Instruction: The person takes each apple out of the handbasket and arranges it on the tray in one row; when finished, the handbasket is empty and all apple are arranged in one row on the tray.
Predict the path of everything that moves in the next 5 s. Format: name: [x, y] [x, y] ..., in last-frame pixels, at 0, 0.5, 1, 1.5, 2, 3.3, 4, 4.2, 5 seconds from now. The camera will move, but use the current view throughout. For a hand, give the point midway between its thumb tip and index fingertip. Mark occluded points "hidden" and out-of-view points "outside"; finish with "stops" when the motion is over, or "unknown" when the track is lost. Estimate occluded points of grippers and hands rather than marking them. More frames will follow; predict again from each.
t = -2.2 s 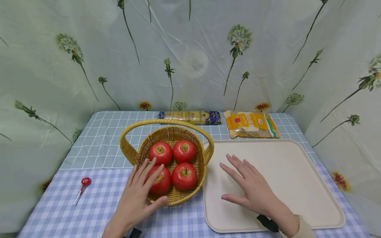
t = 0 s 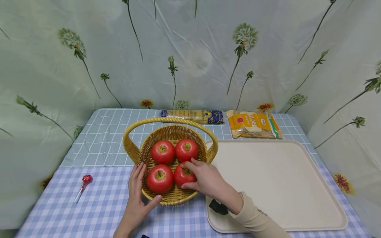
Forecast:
red apple: [186, 175] [185, 175] [184, 175] [184, 174] [186, 173] [197, 181] [217, 181] [220, 179] [231, 172]
right hand: [179, 179] [178, 176] [176, 176] [175, 177] [177, 177] [190, 188] [210, 185] [214, 183] [224, 172]

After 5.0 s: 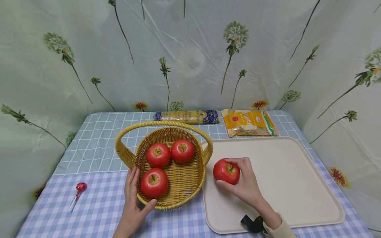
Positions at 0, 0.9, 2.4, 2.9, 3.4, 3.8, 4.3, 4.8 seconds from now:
right hand: [220, 172] [219, 174] [218, 176] [216, 174] [200, 179] [179, 180] [161, 176] [153, 181]

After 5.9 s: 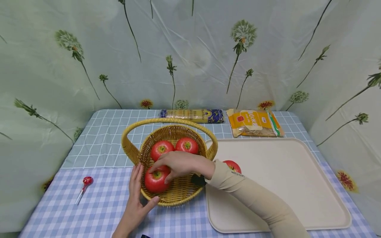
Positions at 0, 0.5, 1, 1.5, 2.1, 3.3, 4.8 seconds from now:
red apple: [158, 180] [157, 179] [158, 180] [158, 181] [161, 181] [177, 173] [241, 162]
right hand: [154, 180] [156, 181] [156, 182] [154, 184] [157, 185] [170, 176] [243, 162]

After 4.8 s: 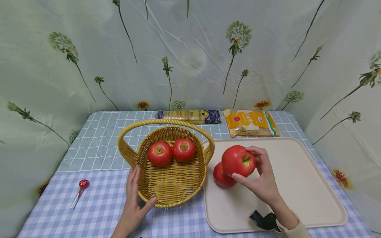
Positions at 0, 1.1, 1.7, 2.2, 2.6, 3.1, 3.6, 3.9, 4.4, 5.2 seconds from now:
red apple: [238, 162] [255, 165] [253, 169] [252, 171] stops
right hand: [239, 162] [256, 163] [252, 166] [251, 169] [249, 170] [249, 169] [231, 171] [203, 174] [163, 164] [154, 155]

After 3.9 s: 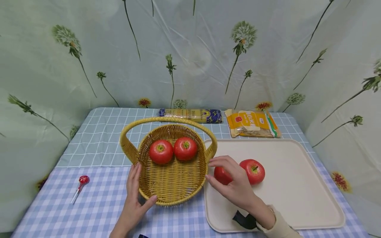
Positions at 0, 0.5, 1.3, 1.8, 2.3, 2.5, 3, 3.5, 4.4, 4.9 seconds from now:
red apple: [161, 152] [161, 152] [161, 152] [161, 152] [160, 152] [160, 152] [160, 152] [161, 149] [177, 165] [195, 173]
right hand: [206, 173] [166, 162] [155, 153] [154, 154] [153, 154] [153, 155] [154, 155] [154, 152] [171, 167] [189, 177]

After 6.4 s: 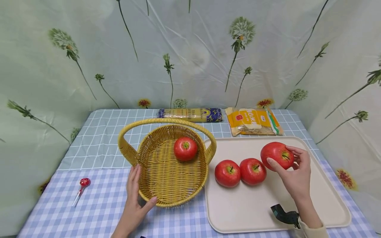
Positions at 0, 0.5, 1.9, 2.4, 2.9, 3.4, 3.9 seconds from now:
red apple: [277, 156] [280, 161] [277, 166] stops
right hand: [280, 154] [282, 158] [276, 163] [278, 163] [268, 158] [227, 164] [188, 168]

